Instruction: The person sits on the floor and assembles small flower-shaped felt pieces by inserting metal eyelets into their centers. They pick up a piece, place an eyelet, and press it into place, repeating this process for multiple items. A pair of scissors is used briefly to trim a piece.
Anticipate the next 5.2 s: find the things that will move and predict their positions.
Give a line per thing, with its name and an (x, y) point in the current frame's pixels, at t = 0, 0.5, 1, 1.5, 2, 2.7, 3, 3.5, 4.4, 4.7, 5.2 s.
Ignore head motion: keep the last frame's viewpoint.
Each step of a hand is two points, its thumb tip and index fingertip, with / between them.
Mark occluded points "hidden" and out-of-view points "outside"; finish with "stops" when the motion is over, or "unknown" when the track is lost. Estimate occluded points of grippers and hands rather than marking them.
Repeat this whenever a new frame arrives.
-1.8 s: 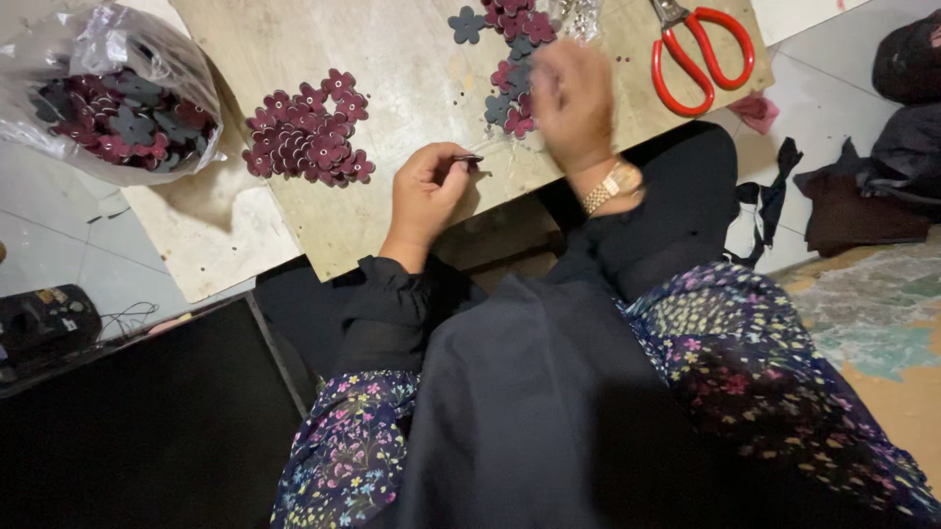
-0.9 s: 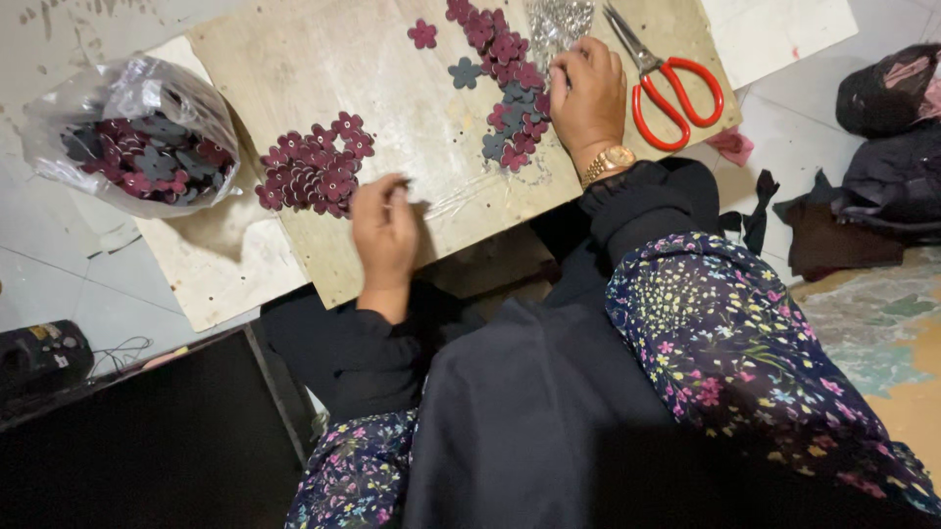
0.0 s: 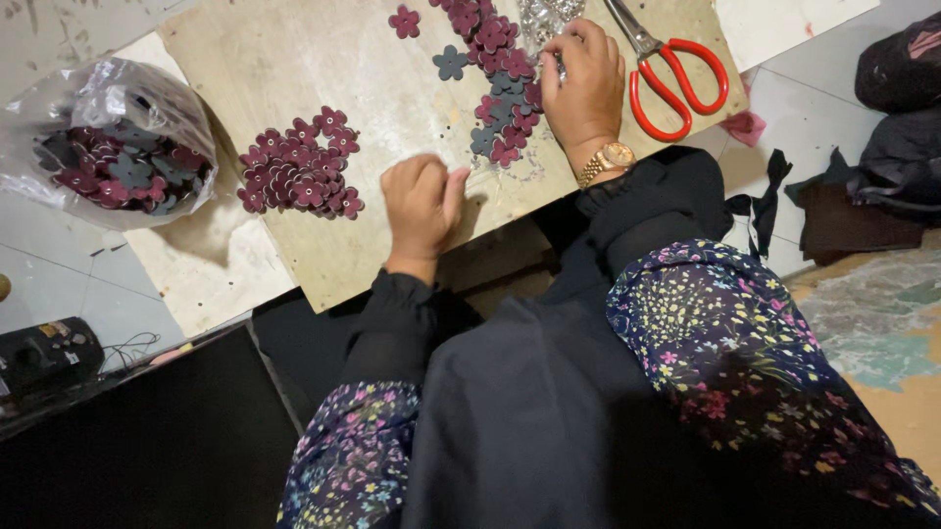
maroon and grey felt flower: (450, 63) (458, 65) (451, 96) (440, 139) (436, 152) (437, 153) (441, 154) (444, 152) (443, 153) (444, 152) (449, 161)
left hand: (464, 171)/(446, 176) (464, 84)/(450, 56) (451, 105)/(439, 73) (442, 141)/(435, 133) (430, 147)/(427, 144) (442, 158)/(437, 156) (441, 159)/(447, 158) (438, 156)/(445, 157) (437, 157)/(447, 159) (438, 155)/(448, 156) (449, 171)/(449, 164)
right hand: (545, 59)/(552, 51) (542, 63)/(551, 54) (549, 61)/(556, 54) (515, 118)/(522, 115) (468, 148)/(470, 139) (463, 157)/(458, 147) (458, 165)/(450, 156) (459, 164)/(455, 157) (457, 162)/(456, 156) (458, 160)/(458, 156) (459, 162)/(463, 151)

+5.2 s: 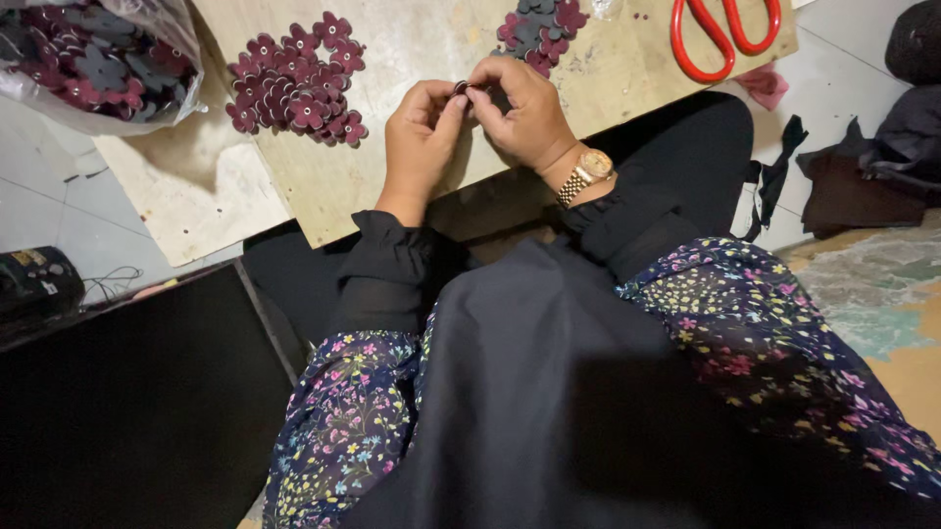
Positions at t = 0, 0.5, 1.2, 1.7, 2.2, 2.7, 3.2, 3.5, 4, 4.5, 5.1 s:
maroon and grey felt flower: (463, 90) (452, 114) hidden hidden hidden hidden hidden hidden hidden hidden hidden
maroon and grey felt flower: (502, 66) (502, 66) (502, 66) (503, 62) (473, 84) (467, 100) (470, 108) (470, 103) (460, 93) (462, 100) (460, 91)
left hand: (461, 102)/(463, 94) (444, 116)/(441, 107) (376, 102)/(361, 80) (507, 78)/(493, 54) (457, 102)/(462, 87) (457, 109)/(454, 100) (452, 117)/(460, 108) (462, 110)/(457, 93) (460, 106)/(453, 77) (460, 108)/(458, 99) (459, 99)/(462, 91)
right hand: (475, 90)/(481, 77) outside outside outside outside outside outside outside outside outside outside

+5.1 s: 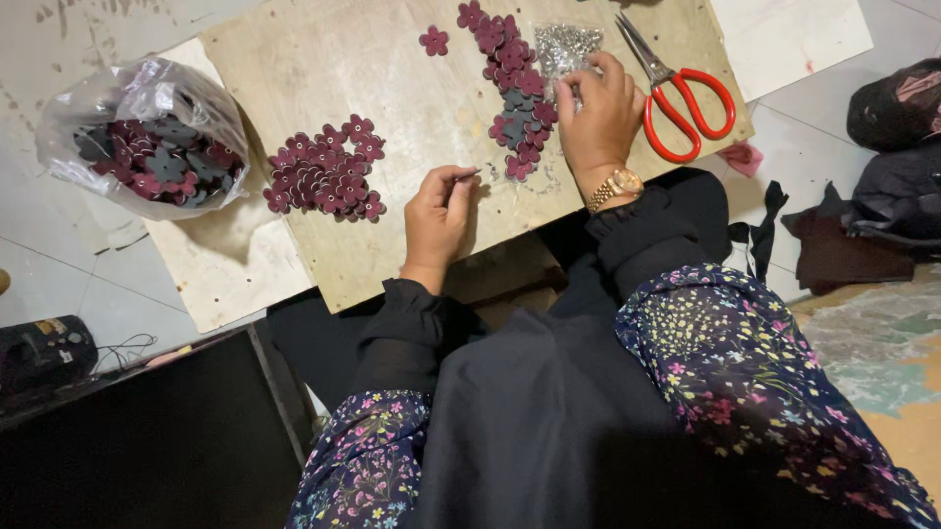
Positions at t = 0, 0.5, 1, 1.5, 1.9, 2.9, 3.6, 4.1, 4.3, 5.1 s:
maroon and grey felt flower: (466, 173) (457, 172) (463, 178) (462, 174) (468, 171) (474, 181) (469, 180) (422, 185) (348, 179) hidden
left hand: (465, 181)/(468, 174) (455, 176)/(458, 170) (459, 183)/(463, 181) (458, 182)/(464, 179) (461, 180)/(465, 173) (467, 187)/(470, 175) (464, 183)/(466, 175) (421, 191)/(415, 180) (353, 189)/(348, 178) (512, 180)/(487, 144)
right hand: (560, 88)/(568, 83) (466, 196)/(469, 185) (469, 193)/(471, 182) (472, 189)/(475, 177) (479, 179)/(478, 168) (482, 183)/(484, 166) (578, 89)/(576, 71) (562, 85)/(563, 72) (554, 91)/(558, 79) (562, 86)/(568, 79)

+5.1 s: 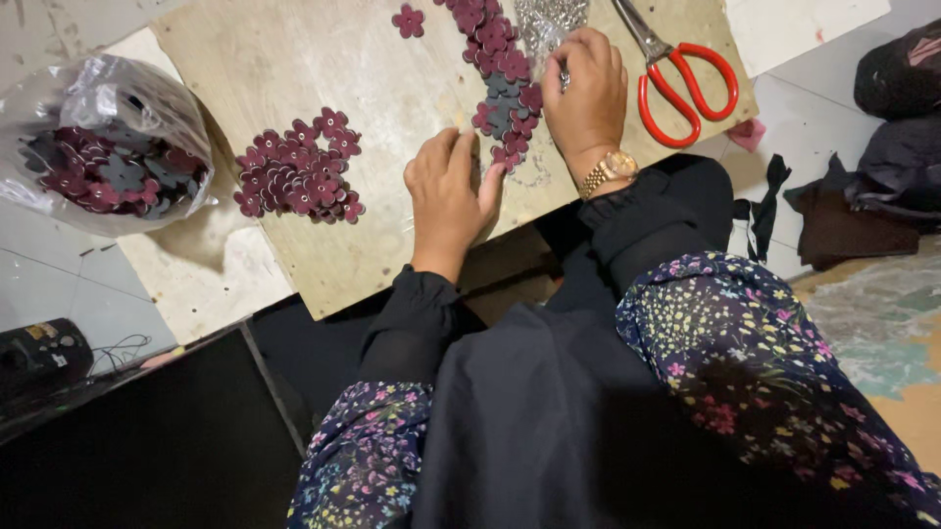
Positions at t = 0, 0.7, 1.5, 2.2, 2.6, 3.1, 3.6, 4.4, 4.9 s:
maroon and grey felt flower: hidden (486, 119) (476, 118) (469, 115) (456, 149) (422, 141) (433, 138) (427, 144) (422, 140)
left hand: (499, 172)/(470, 135) (484, 124)/(476, 121) (467, 132)/(472, 113) (466, 128)/(464, 107) (449, 160)/(450, 149) (406, 144)/(419, 138) (429, 149)/(436, 143) (407, 143)/(420, 142) (423, 145)/(419, 141)
right hand: (550, 66)/(557, 59) (544, 61)/(554, 56) (551, 58)/(559, 53) (546, 65)/(555, 59) (549, 74)/(549, 63) (439, 160)/(437, 145) (445, 152)/(441, 140) (453, 138)/(451, 132) (456, 143)/(450, 135)

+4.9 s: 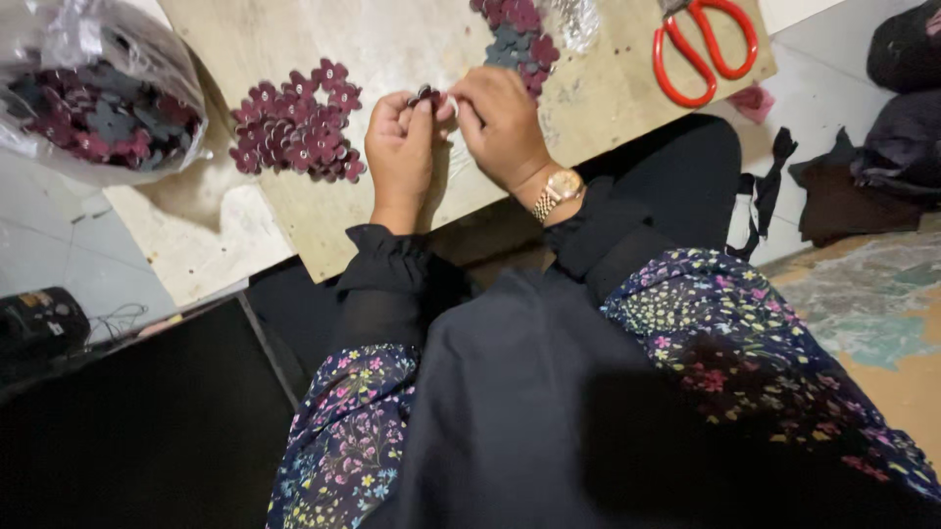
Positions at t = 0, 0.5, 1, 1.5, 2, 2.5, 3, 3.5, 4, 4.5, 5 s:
red-handled scissors: (692, 23) (694, 23) (664, 87) (503, 179) (494, 172) (505, 171) (514, 175) (692, 55) (688, 50) stops
maroon and grey felt flower: (425, 97) (430, 98) (413, 90) (421, 120) (444, 141) (456, 147) (457, 163) (409, 156) (413, 150) (415, 141) (410, 138)
left hand: (426, 102)/(422, 98) (428, 107)/(423, 103) (410, 102)/(412, 93) (407, 135)/(418, 127) (425, 165)/(441, 154) (439, 172)/(455, 156) (441, 169)/(454, 160) (406, 162)/(412, 156) (408, 157)/(410, 147) (405, 151)/(411, 139) (403, 151)/(407, 137)
right hand: (461, 98)/(455, 89) (690, 67)/(708, 26) (669, 125)/(702, 98) (516, 221)/(540, 152) (495, 212)/(527, 136) (497, 208)/(532, 141) (502, 204)/(530, 157) (678, 92)/(707, 67) unknown

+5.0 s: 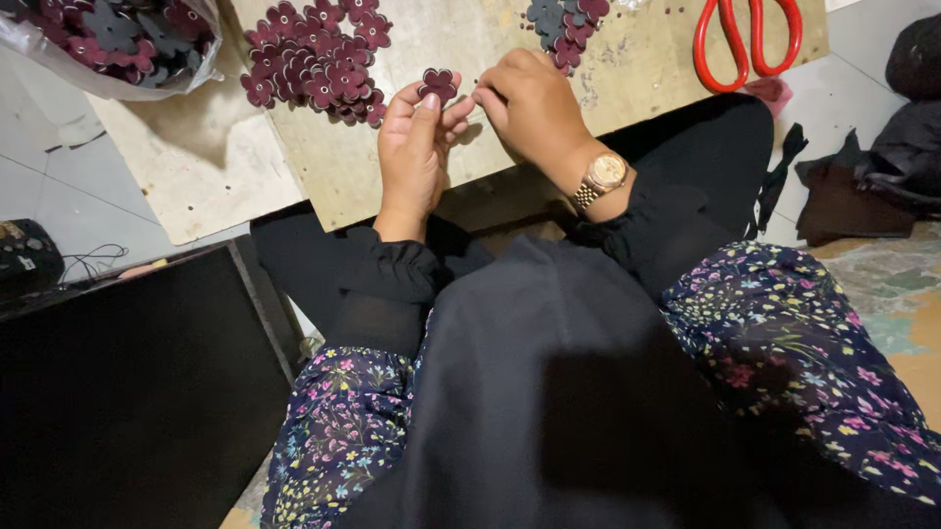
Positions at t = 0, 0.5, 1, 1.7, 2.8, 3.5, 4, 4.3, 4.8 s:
maroon and grey felt flower: (437, 85) (438, 84) (454, 62) (470, 49) (485, 57) (491, 58) (490, 60) (486, 61) (484, 65)
left hand: (428, 98)/(433, 84) (430, 100)/(434, 80) (445, 80)/(447, 59) (461, 65)/(462, 40) (482, 70)/(483, 62) (486, 76)/(491, 66) (482, 76)/(489, 69) (477, 77)/(485, 69) (470, 78)/(478, 71)
right hand: (479, 95)/(485, 88) (586, 62)/(588, 43) (545, 59)/(554, 16) (575, 51)/(567, 32) (497, 71)/(499, 58) (504, 77)/(506, 65) (506, 71)/(513, 60) (503, 77)/(508, 62) (497, 70)/(505, 41)

